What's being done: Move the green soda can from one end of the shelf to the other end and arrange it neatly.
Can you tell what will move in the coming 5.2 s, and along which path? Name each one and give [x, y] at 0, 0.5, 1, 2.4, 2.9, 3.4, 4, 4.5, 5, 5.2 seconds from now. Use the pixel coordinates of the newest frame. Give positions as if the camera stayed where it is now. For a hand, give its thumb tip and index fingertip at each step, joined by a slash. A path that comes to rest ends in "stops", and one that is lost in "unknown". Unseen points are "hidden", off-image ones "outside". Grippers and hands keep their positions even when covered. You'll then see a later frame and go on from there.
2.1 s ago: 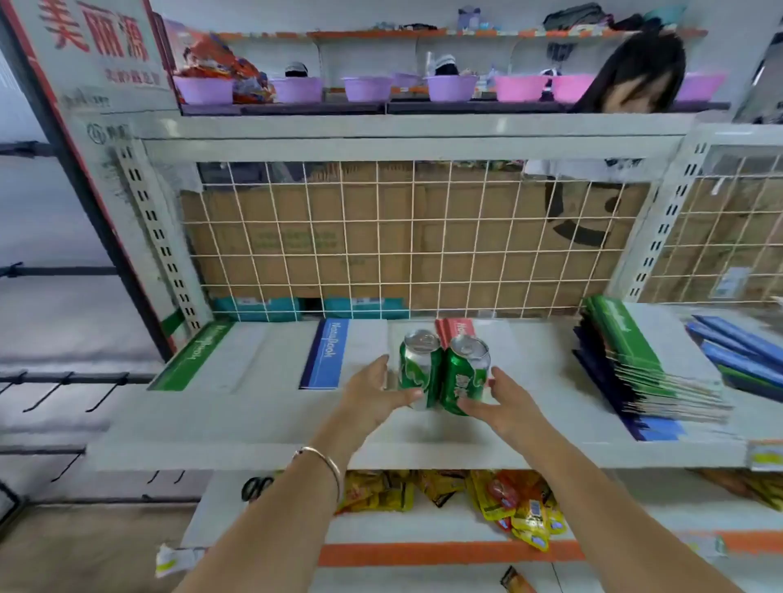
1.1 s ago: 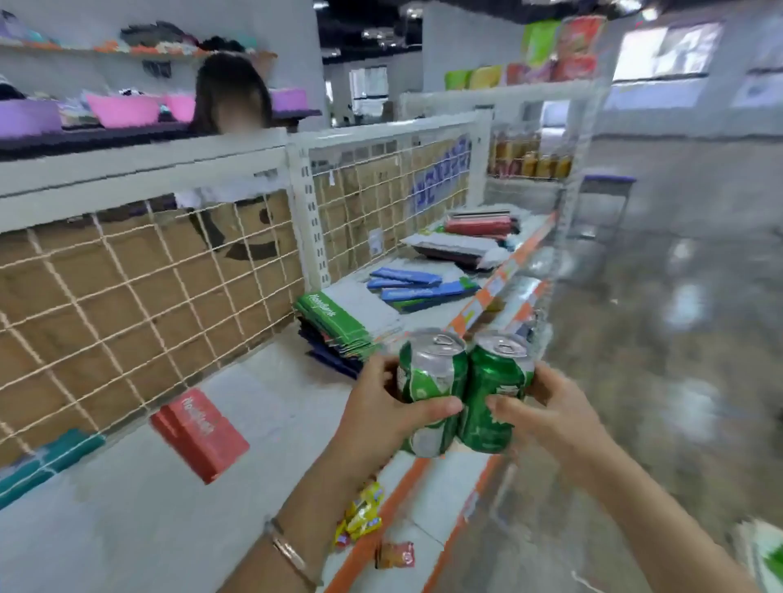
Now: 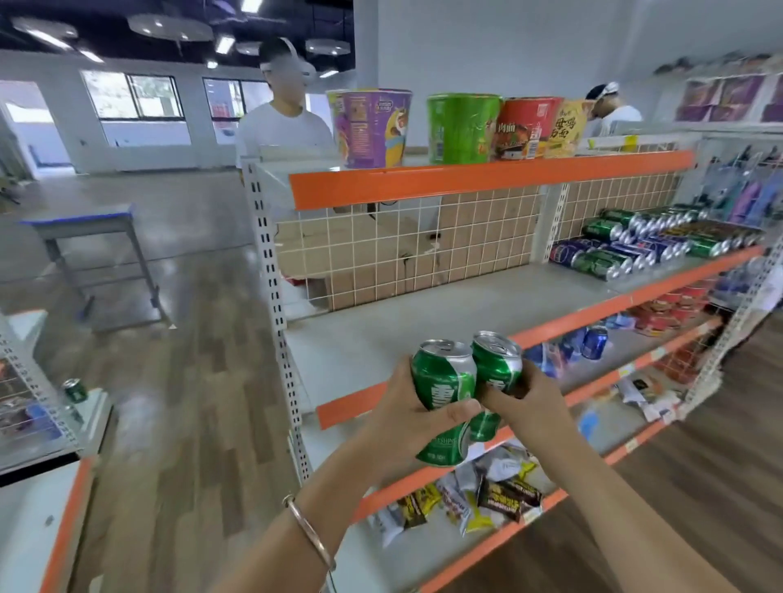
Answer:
green soda can: [443, 401] [442, 314] [393, 307] [318, 306] [309, 301] [301, 301] stops
green soda can: [492, 384] [472, 299] [415, 298] [346, 297] [335, 295] [329, 296] stops
left hand: [473, 408]/[444, 370] [455, 317]/[443, 301] [404, 311]/[390, 291] [324, 322]/[310, 300] [326, 317]/[311, 307] [314, 315]/[302, 310] [376, 296]/[354, 280] [530, 281]/[517, 266] [633, 262]/[618, 253] [648, 248]/[634, 243]
right hand: [475, 392]/[479, 368] [462, 308]/[465, 293] [410, 306]/[407, 286] [346, 311]/[344, 287] [334, 311]/[336, 287] [327, 311]/[331, 287] [365, 302]/[370, 289] [532, 282]/[533, 274] [641, 268]/[641, 264] [650, 252]/[650, 249]

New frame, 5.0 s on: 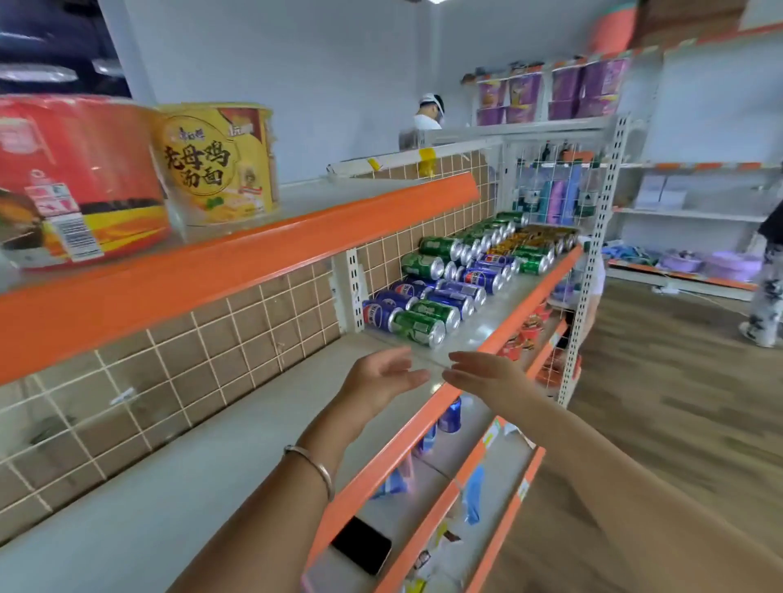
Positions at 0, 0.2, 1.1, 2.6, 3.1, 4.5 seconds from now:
green soda can: [417, 328] [417, 328] [420, 332] [419, 330] [392, 364] outside
green soda can: [436, 314] [436, 314] [437, 314] [433, 321] [402, 346] outside
left hand: [428, 375]/[412, 349] [454, 328]/[439, 314] [418, 312]/[400, 321] [423, 319]/[418, 324] [391, 356]/[391, 356] outside
right hand: [444, 380]/[447, 362] [457, 336]/[460, 323] [448, 297]/[448, 303] [429, 312]/[425, 316] [410, 343]/[397, 341] outside

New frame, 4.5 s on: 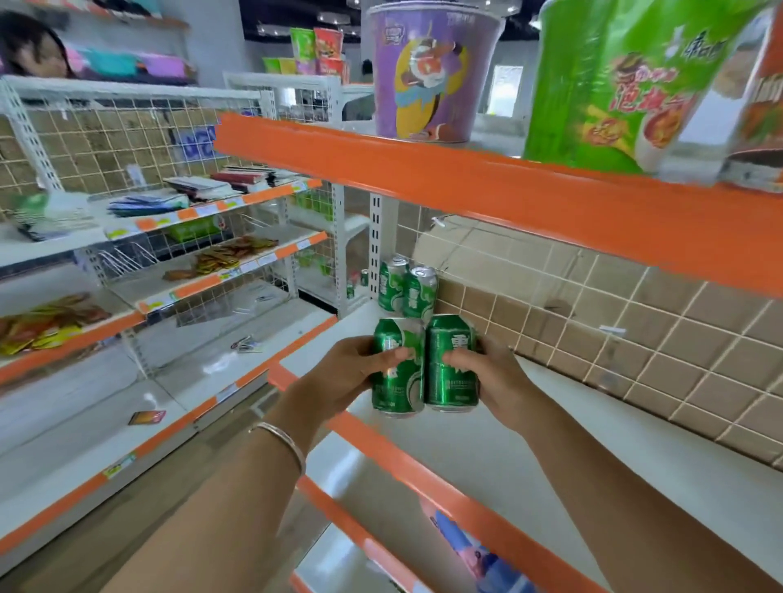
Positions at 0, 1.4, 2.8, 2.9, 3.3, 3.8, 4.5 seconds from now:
green soda can: [398, 366] [367, 298] [373, 291] [371, 290] [368, 290] [368, 290] hidden
green soda can: [450, 363] [397, 307] [402, 305] [399, 304] [398, 304] [398, 304] hidden
left hand: [409, 354]/[410, 352] [368, 306]/[379, 283] [373, 312]/[380, 277] [372, 310]/[372, 275] [396, 348]/[401, 326] [584, 462]/[603, 413] unknown
right hand: [442, 361]/[438, 344] [382, 314]/[402, 287] [386, 314]/[417, 286] [382, 313]/[413, 289] [401, 330]/[423, 319] [594, 462]/[636, 456] unknown

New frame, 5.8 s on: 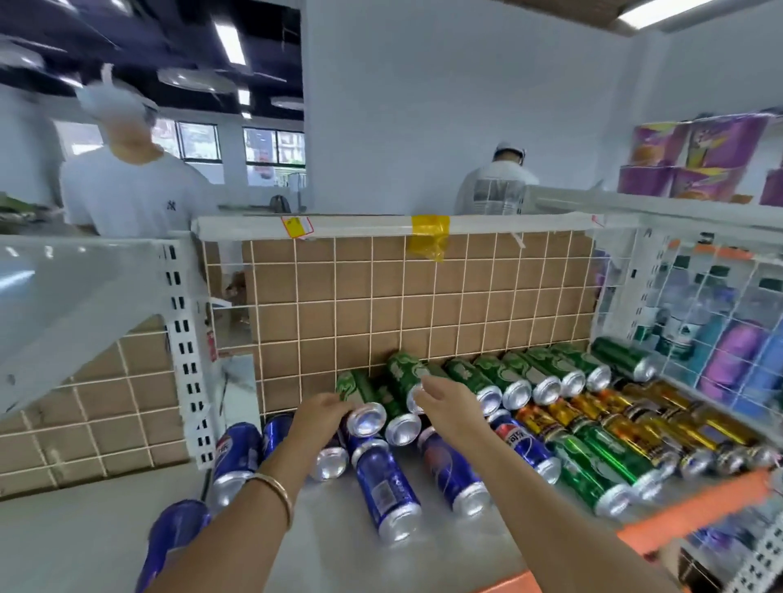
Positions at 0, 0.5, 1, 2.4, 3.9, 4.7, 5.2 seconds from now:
green soda can: [360, 402] [361, 403] [362, 403] [288, 491] hidden hidden outside
green soda can: [412, 380] [412, 383] [408, 384] [350, 454] hidden outside outside
left hand: [365, 402]/[351, 412] [361, 397]/[357, 400] [354, 381]/[356, 397] [285, 487]/[290, 474] unknown
right hand: [416, 391]/[412, 387] [403, 367]/[415, 372] [389, 372]/[405, 376] [335, 447]/[330, 447] unknown

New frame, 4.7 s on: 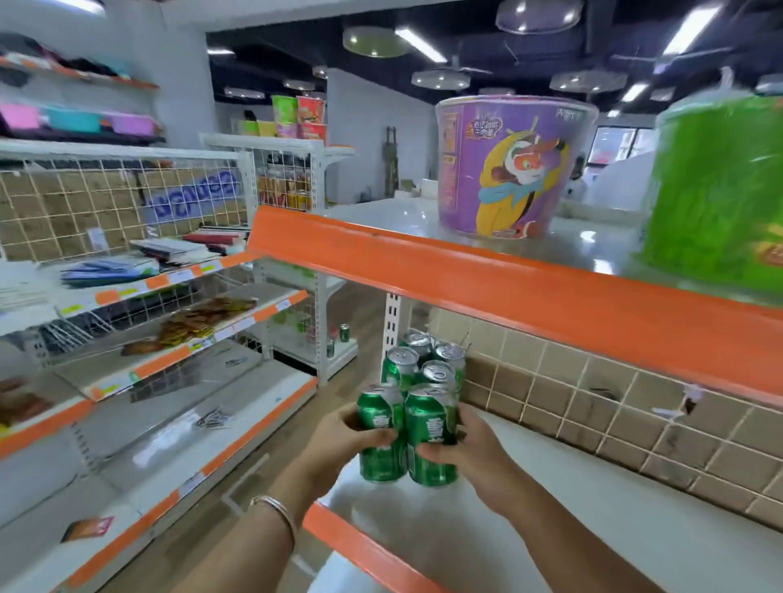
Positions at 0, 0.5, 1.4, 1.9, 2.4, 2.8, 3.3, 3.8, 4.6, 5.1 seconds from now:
green soda can: [380, 432] [387, 407] [385, 404] [381, 398] stops
green soda can: [431, 435] [426, 425] [424, 423] [418, 414] stops
left hand: [393, 439]/[390, 416] [380, 425]/[391, 390] [382, 427]/[391, 383] [564, 533]/[543, 473] outside unknown
right hand: [416, 457]/[428, 412] [407, 446]/[421, 404] [398, 440]/[435, 398] [546, 493]/[557, 489] outside unknown

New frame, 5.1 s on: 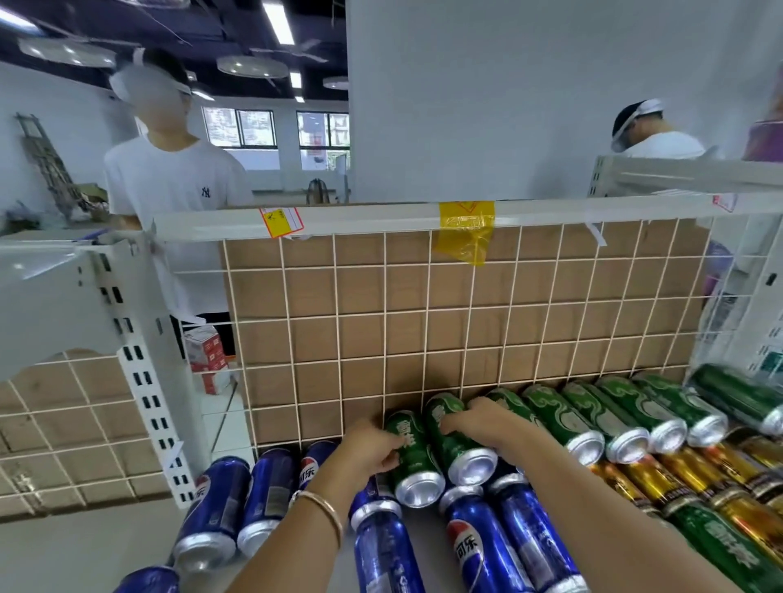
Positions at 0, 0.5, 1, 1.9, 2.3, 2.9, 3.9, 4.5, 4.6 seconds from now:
green soda can: [412, 457] [416, 456] [423, 459] [254, 562] outside hidden hidden hidden hidden
green soda can: [458, 438] [460, 438] [471, 443] [343, 531] outside hidden hidden outside outside
left hand: [404, 447]/[399, 439] [433, 446]/[396, 430] [445, 440]/[424, 446] [258, 575]/[263, 523] outside unknown
right hand: [441, 427]/[458, 422] [435, 426]/[455, 426] [458, 432]/[458, 428] [330, 543]/[328, 492] outside unknown

